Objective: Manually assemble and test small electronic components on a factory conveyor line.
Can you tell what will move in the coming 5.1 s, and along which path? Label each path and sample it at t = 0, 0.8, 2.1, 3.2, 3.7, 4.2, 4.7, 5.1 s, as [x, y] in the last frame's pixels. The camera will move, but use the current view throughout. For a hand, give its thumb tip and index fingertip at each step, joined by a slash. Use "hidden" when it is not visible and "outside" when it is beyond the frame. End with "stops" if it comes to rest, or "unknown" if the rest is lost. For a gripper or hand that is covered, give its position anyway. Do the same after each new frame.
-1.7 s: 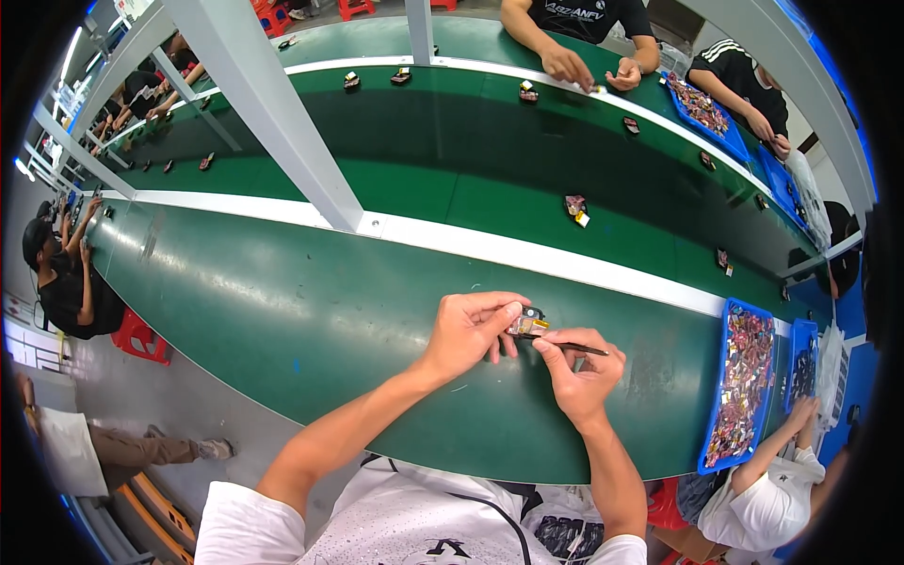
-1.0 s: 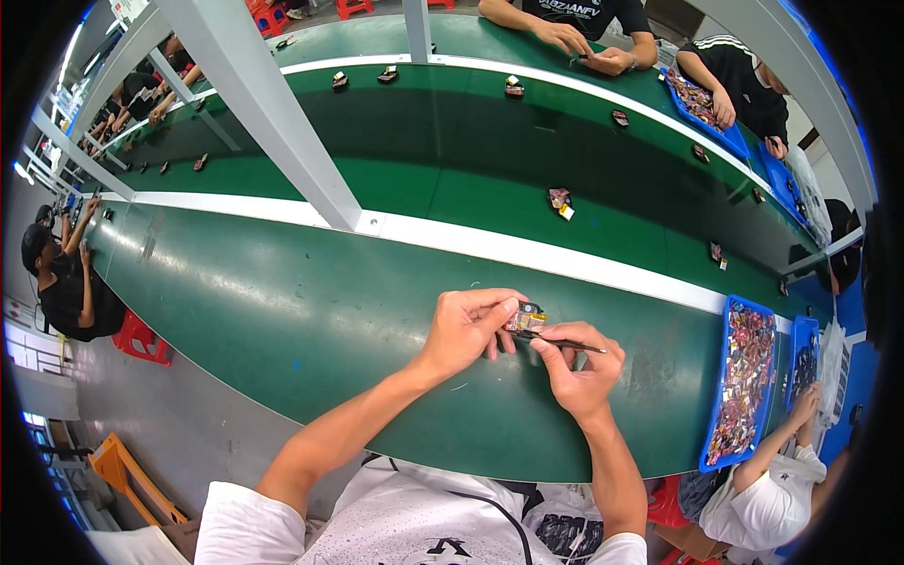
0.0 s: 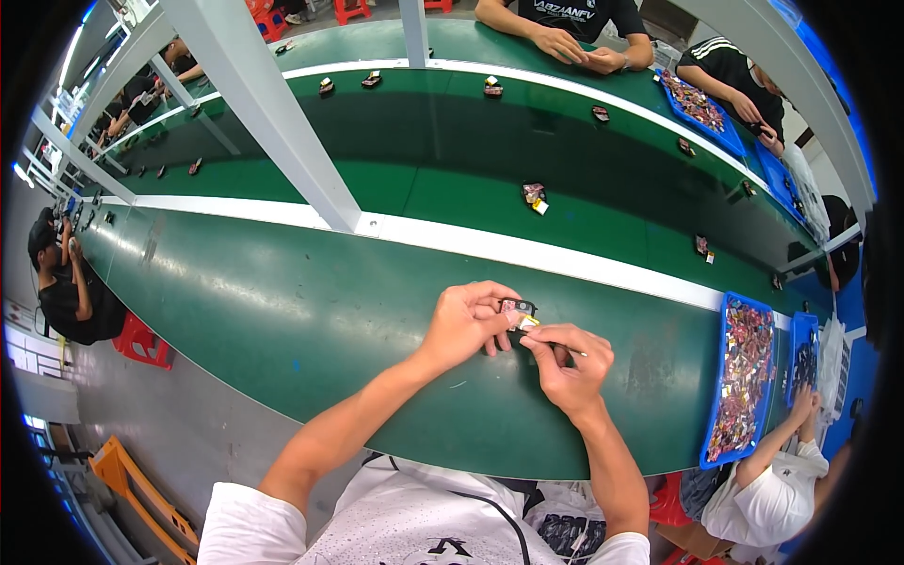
black tweezers: [559, 346] [570, 331] [582, 327] [567, 323] [560, 322] [567, 328] [560, 336] [559, 336]
small black electronic module: [518, 314] [498, 205] [333, 149] stops
small black electronic module: [535, 195] [535, 195] [526, 321] [521, 325] [511, 326] [517, 322] [514, 318] [511, 316]
left hand: [514, 315]/[518, 303] [478, 196]/[476, 190] [516, 302]/[512, 302] [519, 316]/[512, 313] [510, 316]/[506, 310] [505, 308]/[512, 308] [502, 308]/[509, 301] [498, 307]/[507, 299]
right hand: [530, 336]/[538, 336] [546, 324]/[559, 322] [558, 329]/[566, 326] [545, 326]/[551, 323] [536, 326]/[543, 323] [539, 328]/[547, 325] [532, 331]/[540, 327] [532, 331]/[540, 327]

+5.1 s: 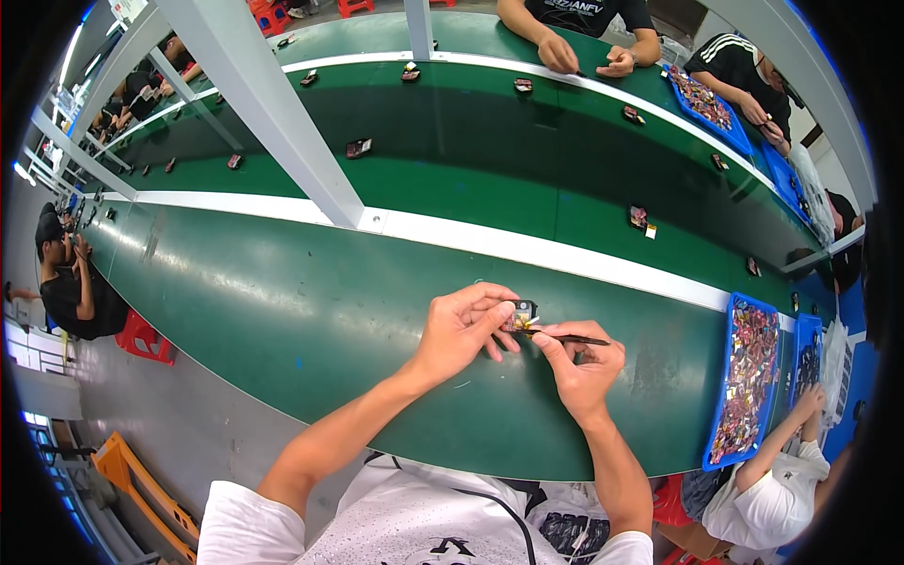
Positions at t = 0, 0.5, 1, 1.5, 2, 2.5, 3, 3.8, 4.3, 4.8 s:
black tweezers: [568, 338] [565, 333] [562, 343] [556, 350] [548, 332] [545, 333] [557, 328] [575, 321] stops
small black electronic module: [520, 316] [517, 314] [519, 319] [513, 319] [493, 271] [483, 141] [395, 162] stops
small black electronic module: [638, 218] [638, 218] [638, 218] [638, 218] [638, 218] [638, 218] [629, 224] [527, 331] stops
left hand: [507, 307]/[516, 299] [502, 302]/[511, 295] [504, 306]/[513, 300] [511, 320]/[511, 306] [489, 266]/[486, 258] [495, 147]/[493, 138] [574, 195]/[566, 189] [511, 300]/[512, 297] [509, 303]/[510, 298] [512, 309]/[512, 305]
right hand: [541, 332]/[549, 328] [539, 331]/[549, 325] [533, 337]/[541, 332] [525, 342]/[530, 341] [531, 329]/[539, 326] [531, 328]/[541, 326] [541, 323]/[552, 321] [552, 323]/[563, 317] [550, 322]/[559, 319] [549, 318]/[557, 312]

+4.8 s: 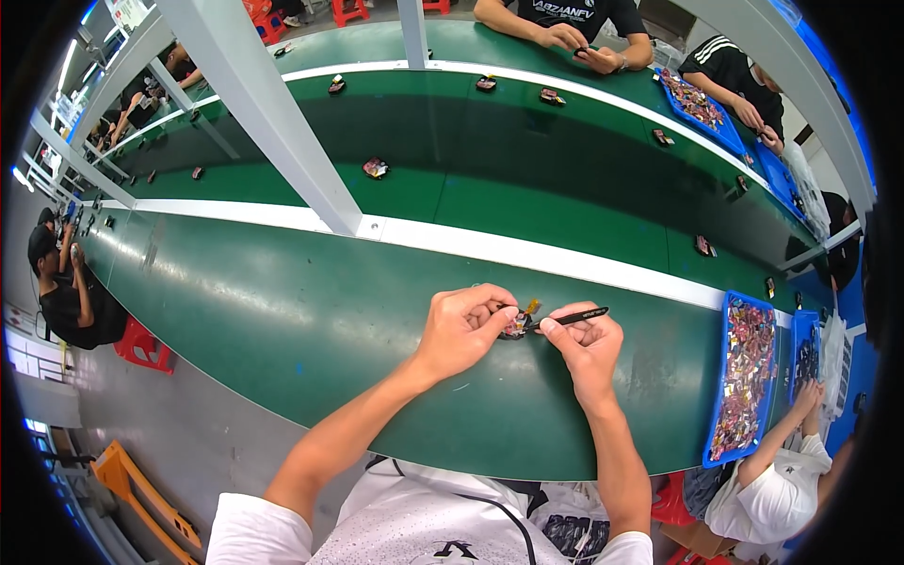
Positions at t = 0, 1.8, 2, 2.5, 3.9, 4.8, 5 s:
black tweezers: [568, 319] [564, 340] [561, 344] [557, 340] [543, 360] [512, 338] [518, 334]
small black electronic module: [516, 325] [524, 317] [520, 319] [520, 327] [514, 325] [392, 146] [384, 176]
left hand: [510, 311]/[510, 308] [508, 303]/[522, 298] [506, 302]/[520, 298] [506, 309]/[519, 309] [507, 316]/[513, 305] [422, 149]/[421, 146] [558, 183]/[559, 181]
right hand: [547, 319]/[555, 313] [538, 332]/[548, 330] [535, 336]/[544, 332] [529, 338]/[540, 333] [520, 344]/[522, 347] [497, 333]/[506, 330] [505, 332]/[515, 331]

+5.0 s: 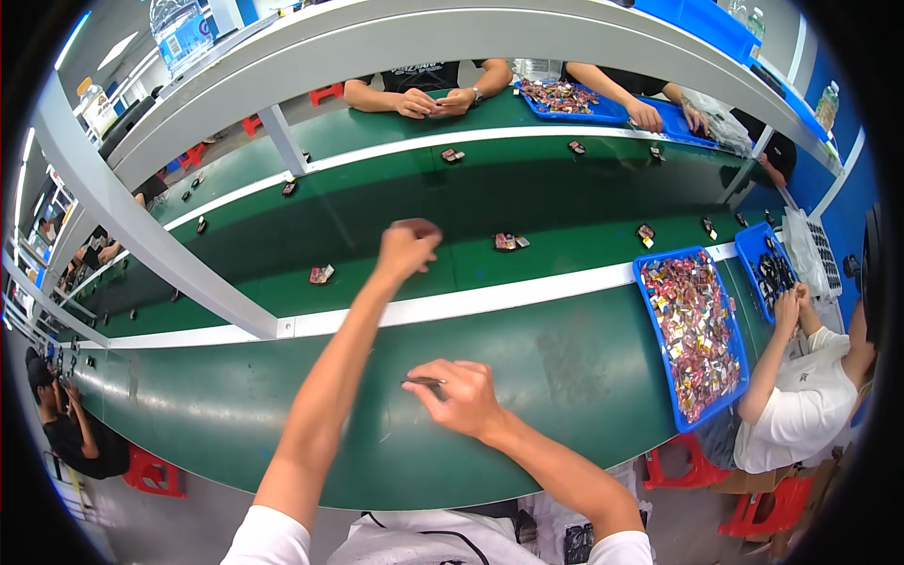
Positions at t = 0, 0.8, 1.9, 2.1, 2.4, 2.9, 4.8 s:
black tweezers: [424, 380] [436, 372] [458, 358] [458, 355] [459, 355] [460, 354] [455, 368]
small black electronic module: [507, 242] [413, 313] [399, 365] [401, 366] [399, 365] [397, 366] [404, 361]
left hand: [434, 236]/[437, 233] [414, 300]/[408, 308] [411, 356]/[408, 357] [413, 358]/[409, 358] [413, 359]/[408, 356] [413, 360]/[408, 352] [413, 363]/[421, 346]
right hand: [413, 381]/[419, 379] [418, 379]/[423, 371] [440, 365]/[446, 358] [443, 362]/[447, 355] [445, 363]/[448, 356] [446, 363]/[448, 356] [436, 369]/[441, 365]

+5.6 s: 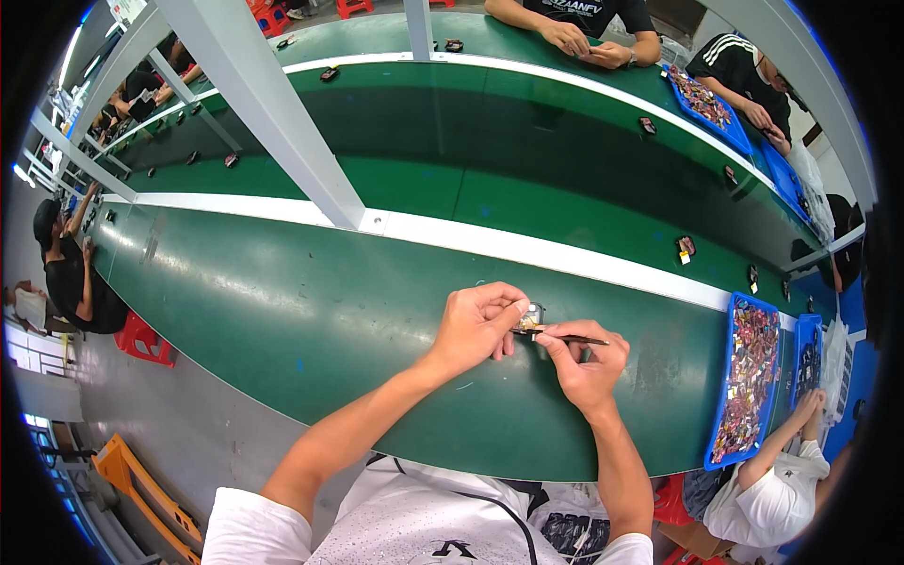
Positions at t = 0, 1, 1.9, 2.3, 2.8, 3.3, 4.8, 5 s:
black tweezers: [565, 338] [563, 343] [567, 350] [567, 348] [565, 350] [561, 335] [540, 331] [544, 331]
small black electronic module: [530, 318] [528, 318] [531, 315] [529, 315] [528, 313] [508, 264] [406, 165] [406, 165]
small black electronic module: [685, 249] [685, 249] [685, 249] [685, 249] [685, 249] [685, 249] [617, 256] [578, 288]
left hand: [523, 305]/[526, 308] [523, 304]/[525, 307] [524, 308]/[531, 302] [526, 310]/[529, 302] [524, 305]/[528, 301] [500, 253]/[502, 250] [560, 233]/[550, 225] [525, 256]/[513, 250]
right hand: [543, 332]/[551, 330] [539, 337]/[548, 332] [541, 337]/[545, 338] [543, 335]/[545, 337] [540, 334]/[542, 338] [541, 331]/[551, 329] [524, 329]/[534, 326] [526, 331]/[537, 327]

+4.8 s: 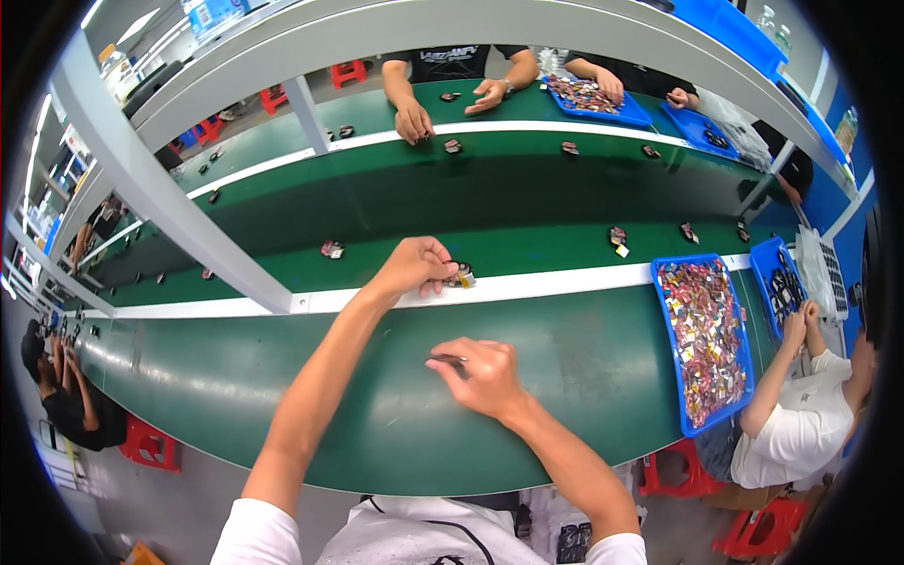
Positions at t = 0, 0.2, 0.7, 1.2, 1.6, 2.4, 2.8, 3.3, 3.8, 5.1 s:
black tweezers: [449, 359] [453, 357] [468, 345] [469, 347] [472, 344] [476, 343] [479, 353] [473, 359] [472, 354] [460, 369]
small black electronic module: [459, 274] [399, 311] [337, 342] [347, 334] [345, 333] [351, 339] [353, 340] [351, 337] [349, 337] [359, 340]
left hand: [455, 271]/[446, 267] [424, 299]/[416, 297] [416, 336]/[418, 337] [421, 338]/[419, 340] [426, 340]/[424, 339] [427, 344]/[432, 340] [425, 342]/[438, 340] [424, 342]/[438, 336] [422, 343]/[435, 338] [424, 341]/[427, 333]
right hand: [435, 361]/[442, 356] [437, 362]/[445, 356] [450, 353]/[456, 345] [452, 352]/[459, 343] [454, 350]/[459, 341] [457, 350]/[461, 342] [455, 356]/[459, 352] [450, 360]/[454, 357] [450, 358]/[455, 350] [439, 364]/[439, 362]

